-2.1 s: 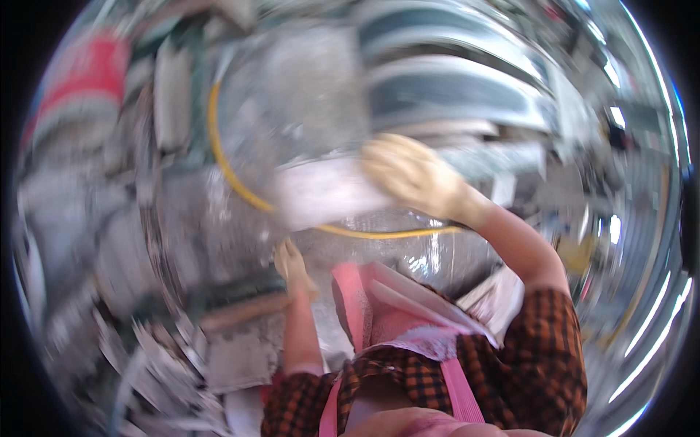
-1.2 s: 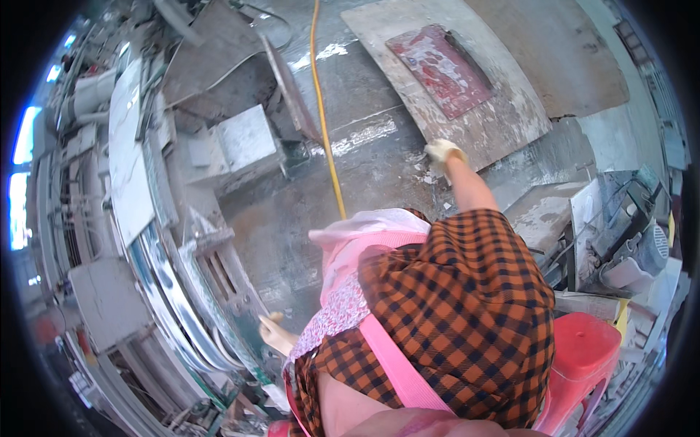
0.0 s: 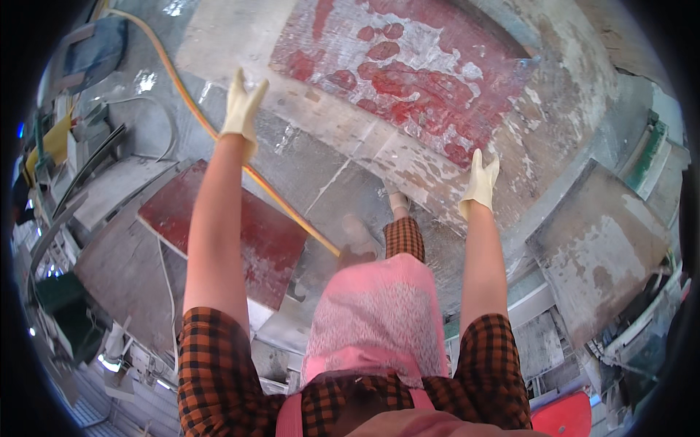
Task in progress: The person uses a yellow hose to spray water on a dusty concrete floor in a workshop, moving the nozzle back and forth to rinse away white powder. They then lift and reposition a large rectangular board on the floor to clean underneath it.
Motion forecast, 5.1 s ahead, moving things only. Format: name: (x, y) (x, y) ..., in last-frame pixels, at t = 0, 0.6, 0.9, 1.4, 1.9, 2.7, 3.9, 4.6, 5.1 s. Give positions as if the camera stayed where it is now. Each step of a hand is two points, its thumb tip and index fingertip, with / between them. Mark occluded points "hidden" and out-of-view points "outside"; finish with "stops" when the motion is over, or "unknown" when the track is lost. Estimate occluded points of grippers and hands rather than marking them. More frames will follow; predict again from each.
red board with white smears: (402, 71) (404, 82) (383, 60) (457, 84) (438, 163) (351, 354) (306, 317) stops
dark red board: (235, 235) (235, 235) (235, 235) (235, 235) (235, 235) (235, 235) (235, 230) (290, 287) (352, 348)
left hand: (269, 80)/(240, 70) (254, 44)/(251, 46) (235, 80)/(260, 79) (495, 67)/(461, 60) (434, 189)/(427, 181) (348, 370)/(349, 361) (329, 346)/(331, 333) (341, 339)/(346, 332) (371, 369)/(374, 360)
right hand: (476, 150)/(491, 154) (475, 140)/(465, 149) (489, 164)/(467, 166) (515, 209)/(506, 224) (601, 225)/(600, 235) (323, 339)/(332, 330) (243, 256)/(247, 230) (297, 304)/(302, 296) (366, 354)/(370, 346)

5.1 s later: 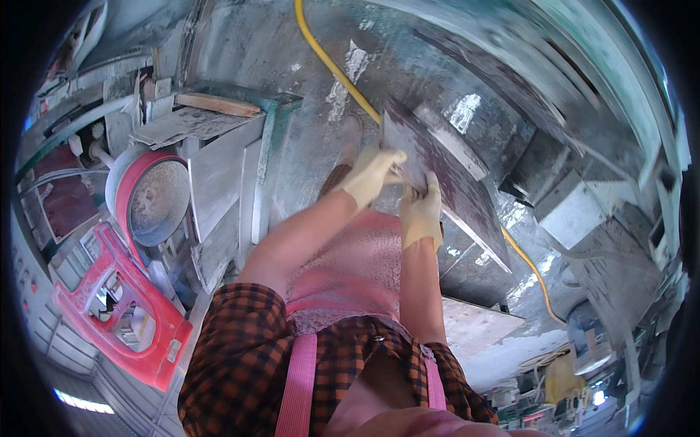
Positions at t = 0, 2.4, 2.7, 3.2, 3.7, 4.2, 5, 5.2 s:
dark red board: (446, 180) (414, 31) (421, 95) stops
left hand: (401, 150)/(398, 148) (374, 2)/(365, 14) (437, 74)/(428, 61) (512, 317)/(519, 299) (486, 328)/(490, 319) (486, 314)/(493, 304) (537, 246)/(537, 234) (572, 319)/(572, 307)
right hand: (420, 171)/(415, 164) (397, 277)/(391, 269) (311, 270)/(305, 267) (318, 277)/(314, 265) (318, 190)/(325, 178) (296, 240)/(298, 223) (405, 341)/(404, 333) (445, 340)/(443, 331)

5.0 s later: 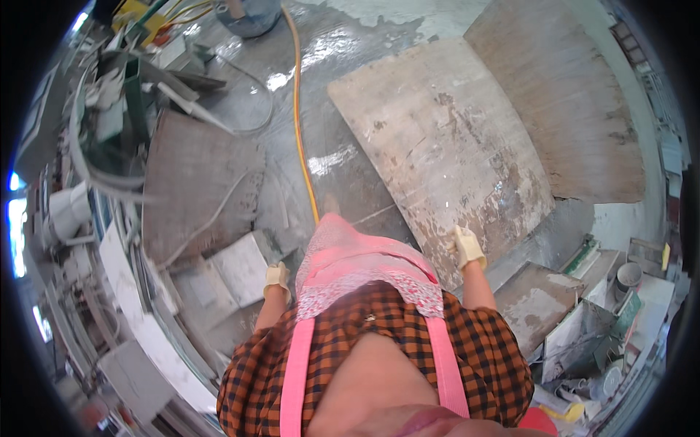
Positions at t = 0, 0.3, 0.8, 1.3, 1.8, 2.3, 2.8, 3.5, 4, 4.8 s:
large brown plywood sheet: (563, 104) (563, 104) (563, 104) (563, 104) (563, 104) (535, 94) (544, 84) (514, 74) (524, 88) (536, 95)
left hand: (282, 264)/(282, 265) (248, 162)/(252, 165) (245, 69)/(246, 74) outside outside (520, 7)/(519, 15) (513, 8)/(512, 16) (513, 17)/(511, 25) (512, 15)/(510, 21) (495, 8)/(492, 11)
right hand: (456, 226)/(450, 234) (420, 188)/(415, 198) (394, 97)/(392, 103) (401, 23)/(396, 32) (382, 72)/(380, 78) outside outside outside outside outside

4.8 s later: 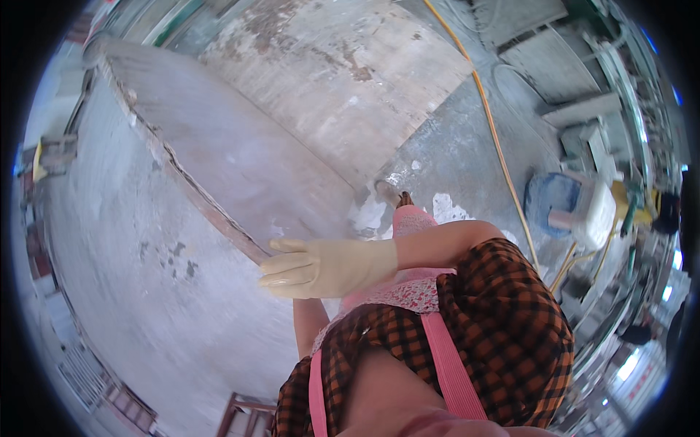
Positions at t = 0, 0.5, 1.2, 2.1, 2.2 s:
large brown plywood sheet: (224, 153) (220, 134) (200, 133) stops
left hand: (297, 252)/(299, 251) (289, 264)/(291, 263) (401, 169)/(396, 172) (470, 36)/(468, 36) (470, 37)/(468, 37)
right hand: (298, 291)/(276, 288) (315, 296)/(278, 282) (534, 131)/(525, 135) (502, 94)/(505, 97) (500, 94)/(504, 97)

